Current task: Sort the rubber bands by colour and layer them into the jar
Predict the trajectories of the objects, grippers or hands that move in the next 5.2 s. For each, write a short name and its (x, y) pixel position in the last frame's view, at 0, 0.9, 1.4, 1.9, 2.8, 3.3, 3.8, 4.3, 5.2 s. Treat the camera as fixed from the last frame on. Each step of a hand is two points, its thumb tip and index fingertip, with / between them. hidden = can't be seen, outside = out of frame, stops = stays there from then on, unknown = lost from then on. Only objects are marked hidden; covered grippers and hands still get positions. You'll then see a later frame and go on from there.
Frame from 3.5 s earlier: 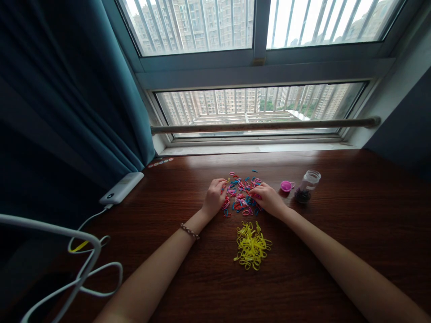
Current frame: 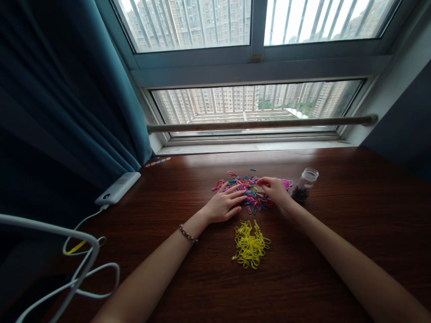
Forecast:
pile of pink, red and blue rubber bands: (246, 193) (246, 193) (246, 193) (246, 193) (246, 193) (241, 192) (243, 186) (244, 190) (238, 189)
left hand: (241, 209)/(250, 198) (248, 213)/(255, 197) (248, 213)/(254, 198) (247, 214)/(254, 197) (230, 190)/(232, 185) (232, 197)/(229, 181) (237, 188)/(238, 182) (231, 175)/(235, 173) (230, 185)/(234, 183)
right hand: (261, 186)/(255, 185) (255, 223)/(252, 223) (252, 194)/(250, 196) (252, 188)/(250, 189) (253, 232)/(255, 232) (246, 196)/(251, 180) (240, 190)/(239, 186) (255, 173)/(250, 173) (251, 185)/(247, 184)

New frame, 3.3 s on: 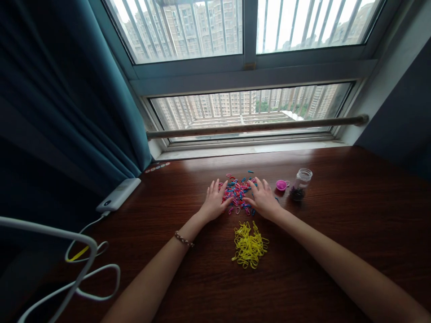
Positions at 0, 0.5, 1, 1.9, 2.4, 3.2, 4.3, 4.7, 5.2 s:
left hand: (231, 199)/(228, 183) (236, 190)/(237, 184) (229, 177)/(233, 176) (229, 187)/(232, 185) (227, 186)/(234, 178) (220, 183)/(225, 181) (231, 197)/(228, 197) (235, 189)/(235, 190) (224, 210)/(232, 177)
right hand: (244, 197)/(249, 181) (239, 192)/(237, 188) (252, 175)/(247, 175) (249, 186)/(245, 186) (249, 185)/(244, 184) (254, 180)/(251, 180) (245, 193)/(242, 195) (240, 189)/(238, 186) (245, 219)/(246, 220)

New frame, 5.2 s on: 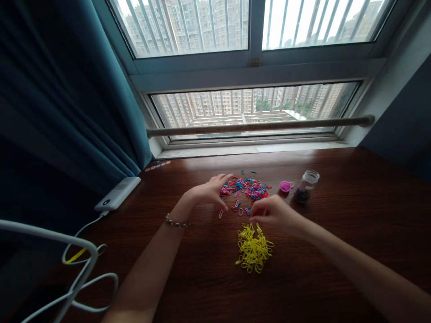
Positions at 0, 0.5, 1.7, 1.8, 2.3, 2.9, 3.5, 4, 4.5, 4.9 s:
pile of pink, red and blue rubber bands: (245, 189) (245, 189) (243, 197) (242, 193) (243, 195) stops
left hand: (228, 211)/(235, 178) (231, 209)/(226, 182) (243, 208)/(244, 192) (240, 198)/(243, 192) (227, 182)/(234, 179) (232, 198)/(238, 191) (227, 182)/(232, 177) (226, 194)/(229, 194) (228, 206)/(229, 192) (239, 204)/(232, 187)
right hand: (250, 222)/(252, 223) (259, 215)/(262, 192) (248, 204)/(243, 190) (247, 197)/(243, 191) (250, 180)/(249, 179) (248, 197)/(243, 195) (246, 188)/(242, 184) (244, 183)/(241, 185) (243, 181)/(239, 176) (248, 208)/(240, 194)

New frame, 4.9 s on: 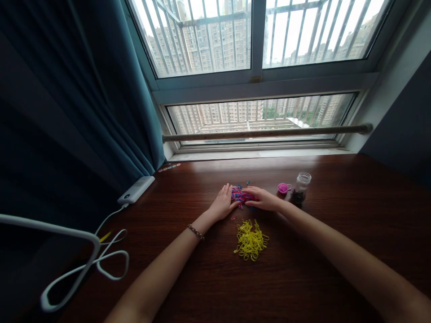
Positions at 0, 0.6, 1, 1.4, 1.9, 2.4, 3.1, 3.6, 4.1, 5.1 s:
small clear jar: (300, 188) (300, 188) (300, 188) (300, 188) (300, 188) (300, 188) (300, 188) (300, 188) (300, 188) (285, 223)
left hand: (240, 203)/(234, 187) (234, 220)/(232, 195) (242, 201)/(241, 187) (233, 181)/(234, 177) (231, 198)/(233, 190) (242, 241)/(246, 234) (246, 250)/(248, 228) (240, 248)/(241, 230) (245, 253)/(245, 229) (249, 235)/(249, 232)
right hand: (247, 205)/(240, 193) (254, 205)/(257, 190) (247, 197)/(247, 189) (252, 181)/(249, 179) (260, 200)/(255, 197) (261, 238)/(254, 233) (262, 249)/(255, 232) unknown

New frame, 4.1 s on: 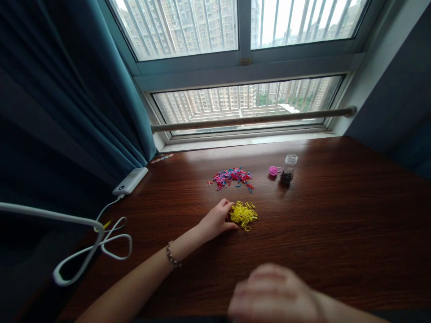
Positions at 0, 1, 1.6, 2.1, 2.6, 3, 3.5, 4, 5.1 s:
small clear jar: (288, 169) (272, 198) (265, 213) (264, 213) (264, 214) (264, 211) (260, 202) (223, 193) (226, 210)
left hand: (238, 227)/(238, 207) (242, 213)/(242, 210) (244, 211)/(247, 208) (244, 208)/(246, 205) (245, 208)/(245, 209) (241, 201)/(241, 196) (249, 211)/(246, 187) (230, 202)/(225, 188) (227, 216)/(224, 204)
right hand: (267, 281)/(248, 257) (274, 209)/(267, 189) (269, 223)/(258, 203) (267, 224)/(256, 204) (265, 226)/(255, 205) (265, 221)/(258, 201) (262, 217)/(260, 198) (248, 252)/(250, 204) (243, 207)/(242, 203)

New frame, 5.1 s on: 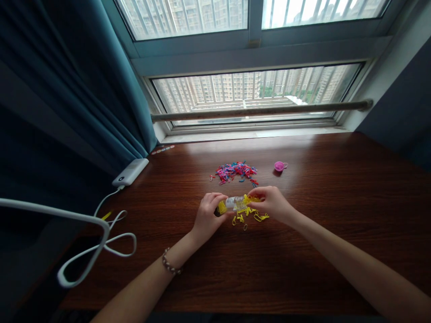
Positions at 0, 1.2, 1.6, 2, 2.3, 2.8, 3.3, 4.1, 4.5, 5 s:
pile of yellow rubber bands: (249, 205) (241, 206) (241, 208) (243, 213) (243, 213) (243, 213) (243, 213) (257, 208) (258, 212) (254, 212)
small clear jar: (231, 205) (230, 204) (229, 204) (229, 204) (229, 203) (228, 203) (251, 203) (291, 190) (293, 189) (290, 192)
left hand: (231, 211)/(228, 200) (232, 211)/(229, 200) (233, 211)/(229, 199) (233, 212)/(229, 199) (232, 210)/(227, 199) (231, 210)/(226, 198) (245, 219)/(240, 194) (256, 215)/(256, 198) (253, 226)/(266, 202) (244, 223)/(249, 202)
right hand: (248, 203)/(247, 199) (247, 198)/(245, 199) (245, 200)/(238, 202) (249, 191)/(250, 190) (249, 196)/(247, 192) (254, 199)/(247, 190) (250, 217)/(251, 195) (288, 204)/(291, 187) (290, 202)/(292, 186) (287, 206)/(290, 188)

